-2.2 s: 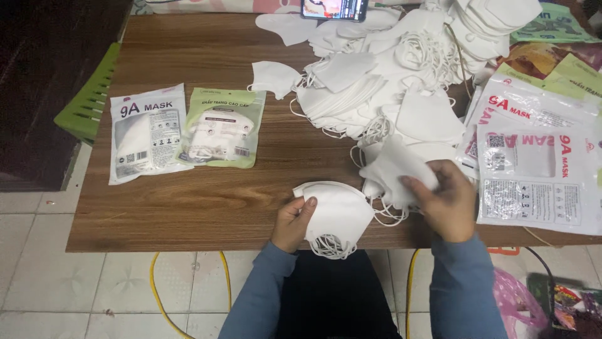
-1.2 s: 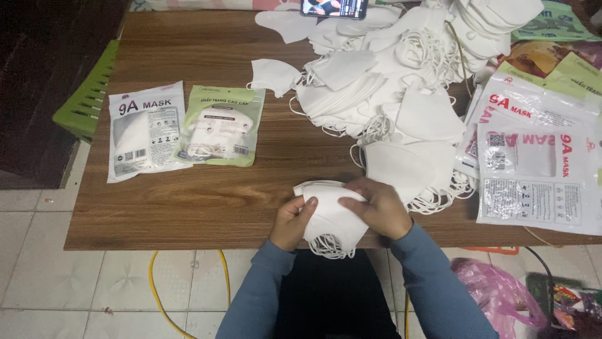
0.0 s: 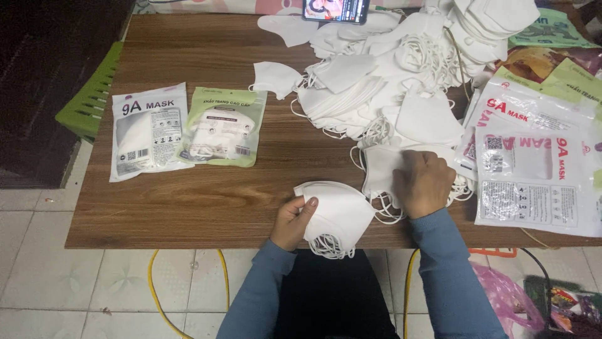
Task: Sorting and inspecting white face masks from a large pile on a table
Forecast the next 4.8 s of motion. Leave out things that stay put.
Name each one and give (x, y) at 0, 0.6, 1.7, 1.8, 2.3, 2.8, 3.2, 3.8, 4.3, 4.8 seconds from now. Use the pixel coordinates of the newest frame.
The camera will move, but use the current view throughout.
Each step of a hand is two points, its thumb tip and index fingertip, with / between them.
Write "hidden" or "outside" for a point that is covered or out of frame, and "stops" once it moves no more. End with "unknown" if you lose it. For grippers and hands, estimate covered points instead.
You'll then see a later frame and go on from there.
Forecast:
white face mask: (389, 169) (398, 178) (336, 213) (336, 213) hidden hidden hidden hidden hidden hidden
white face mask: hidden hidden hidden (398, 170) (391, 170) (385, 191) (341, 214) hidden hidden hidden
white face mask: hidden hidden hidden hidden hidden hidden (397, 168) (392, 169) (391, 173) (379, 209)
right hand: (399, 173)/(407, 155) (419, 169)/(429, 163) (343, 196)/(346, 187) (342, 195)/(347, 185) (395, 178)/(406, 158) (390, 186)/(396, 175) (343, 205)/(348, 194) (399, 167)/(415, 145) (405, 170)/(413, 164) (379, 197)/(383, 189)

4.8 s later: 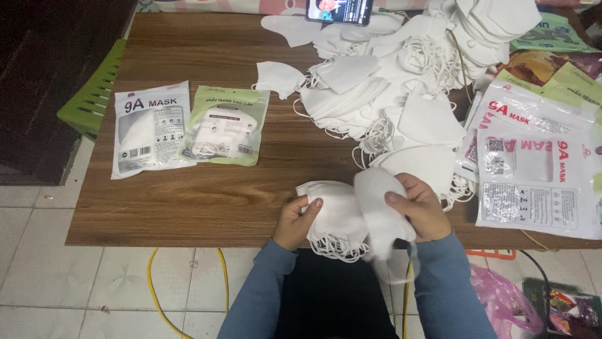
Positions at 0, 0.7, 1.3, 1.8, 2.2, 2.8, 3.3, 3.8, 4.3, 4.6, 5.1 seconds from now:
white face mask: (382, 209) (341, 210) (338, 207) hidden hidden hidden hidden hidden hidden hidden hidden
white face mask: hidden (422, 171) (422, 171) (422, 171) (422, 171) (410, 175) (377, 217) (346, 224) (341, 223) (345, 225) (390, 209)
left hand: (321, 199)/(326, 195) (317, 200)/(312, 191) (306, 196)/(315, 195) (325, 207)/(319, 197) (316, 195)/(314, 193) (323, 202)/(318, 196) (316, 202)/(315, 198) (327, 212)/(328, 208) (326, 210)/(325, 206) (325, 206)/(326, 203) (314, 207)/(315, 204)
right hand: (381, 197)/(385, 190) (349, 200)/(355, 192) (345, 199)/(351, 194) (373, 185)/(377, 170) (415, 174)/(419, 148) (423, 171)/(425, 157) (380, 212)/(385, 201) (348, 219)/(355, 215) (345, 217)/(350, 213) (359, 217)/(364, 218) (410, 197)/(411, 194)

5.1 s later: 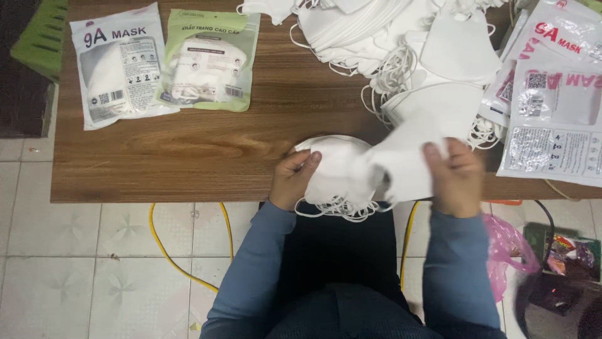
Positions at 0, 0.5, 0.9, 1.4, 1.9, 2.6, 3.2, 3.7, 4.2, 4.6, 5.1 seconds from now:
stack of white face masks: (337, 172) (345, 153) (339, 141) stops
white face mask: (406, 162) (445, 157) (413, 174) (399, 200) (378, 241) (376, 206) (378, 234) (375, 233) (375, 246) (372, 252) (342, 231)
left hand: (315, 157)/(316, 154) (320, 135)/(325, 145) (373, 178)/(384, 166) (410, 260)/(400, 228) (345, 213)/(349, 204) (387, 247)/(396, 236) (345, 221)/(355, 203) (343, 222)/(344, 216) (353, 235)/(348, 230) (354, 233)/(356, 222) (316, 220)/(319, 215)
right hand: (427, 146)/(429, 142) (467, 151)/(473, 152) (427, 167)/(423, 160) (404, 206)/(402, 194) (388, 228)/(380, 217) (401, 204)/(391, 202) (389, 222)/(373, 213) (389, 219)/(377, 212) (387, 229)/(371, 230) (381, 232)/(363, 235) (347, 130)/(349, 116)

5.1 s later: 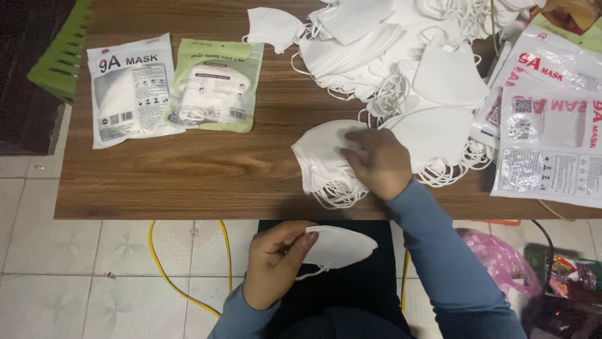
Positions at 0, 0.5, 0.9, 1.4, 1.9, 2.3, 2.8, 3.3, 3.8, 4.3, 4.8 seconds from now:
stack of white face masks: (331, 158) (331, 158) (331, 158) (331, 158) (331, 158) (325, 154) (351, 128) (412, 110) (412, 110) (412, 110) hidden
white face mask: (337, 247) (327, 240) (312, 221) (334, 230) (308, 214) (267, 211) (269, 218) (276, 239) (297, 257) (318, 161) (335, 126)
white face mask: (334, 151) (332, 149) (372, 160) (338, 239) (311, 218) (271, 216) (274, 221) (280, 241) (300, 259) hidden hidden
white face mask: hidden hidden hidden hidden hidden hidden hidden hidden (424, 108) (415, 97) (403, 128)
left hand: (313, 237)/(316, 232) (304, 231)/(307, 219) (289, 217)/(291, 206) (306, 222)/(313, 207) (283, 218)/(284, 205) (238, 221)/(234, 207) (230, 225)/(227, 212) (232, 242)/(230, 224) (254, 252)/(256, 232) (305, 140)/(307, 132) (341, 100)/(335, 97)
right hand: (343, 151)/(345, 137) (328, 150)/(322, 112) (384, 148)/(389, 136) (348, 218)/(349, 214) (350, 184)/(351, 174) (332, 183)/(318, 147) (382, 156)/(367, 118) (393, 166)/(415, 102) (416, 122)/(440, 56) (426, 87)/(430, 62) (410, 107)/(411, 95)

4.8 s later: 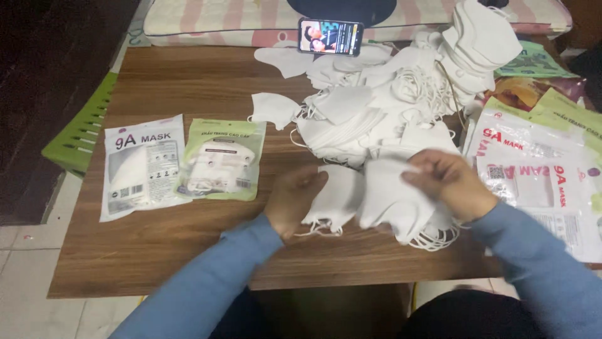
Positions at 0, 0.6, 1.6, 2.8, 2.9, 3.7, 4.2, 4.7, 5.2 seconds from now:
white face mask: (334, 196) (330, 205) (339, 199) (347, 205) (344, 203) (341, 201) (334, 194) (327, 194) (346, 203)
white face mask: (395, 196) (348, 208) hidden hidden hidden hidden hidden hidden hidden
white face mask: hidden (411, 167) (401, 177) (347, 202) hidden hidden hidden hidden hidden
white face mask: hidden hidden hidden hidden (399, 174) (404, 172) (390, 184) (370, 209) (359, 209)
left hand: (337, 174)/(331, 169) (333, 182)/(337, 177) (324, 186)/(331, 175) (335, 191)/(336, 194) (329, 189)/(330, 192) (323, 186)/(326, 188) (321, 182)/(315, 197) (328, 183)/(330, 183) (332, 189)/(338, 195)
right hand: (400, 178)/(399, 168) (355, 190)/(358, 186) (401, 170)/(414, 145) (363, 185)/(364, 174) (406, 168)/(404, 154) (421, 170)/(425, 153) (399, 174)/(400, 165) (378, 193)/(378, 182) (363, 192)/(366, 184)

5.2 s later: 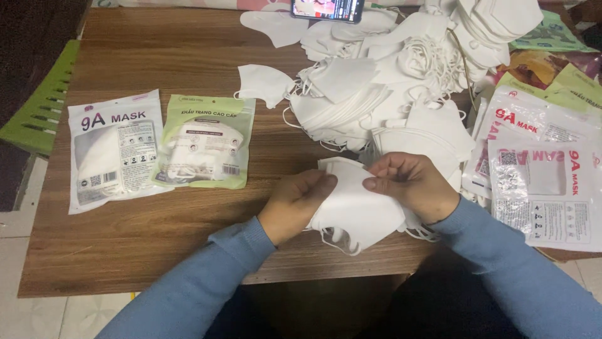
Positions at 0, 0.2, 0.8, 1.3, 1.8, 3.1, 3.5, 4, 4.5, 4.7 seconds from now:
white face mask: (346, 196) (347, 198) (339, 193) (336, 192) (326, 188) (341, 193) (340, 194) (333, 190) (337, 192) (340, 193)
white face mask: hidden hidden (406, 161) (404, 164) (375, 199) (342, 193) hidden hidden hidden hidden
white face mask: hidden hidden hidden hidden hidden (403, 160) (403, 161) (405, 167) (361, 193) (352, 194)
left hand: (332, 181)/(337, 187) (334, 183)/(337, 189) (320, 175)/(326, 182) (318, 171)/(324, 177) (316, 173)/(320, 177) (320, 172)/(325, 178) (320, 174)/(327, 181) (316, 170)/(321, 175) (323, 170)/(329, 173) (326, 171)/(331, 177)
right hand: (365, 185)/(368, 176) (360, 187)/(363, 179) (418, 161)/(423, 134) (414, 156)/(423, 143) (382, 186)/(379, 180) (416, 155)/(420, 132) (418, 162)/(423, 138) (418, 158)/(429, 147) (364, 184)/(370, 177) (360, 186)/(366, 179)

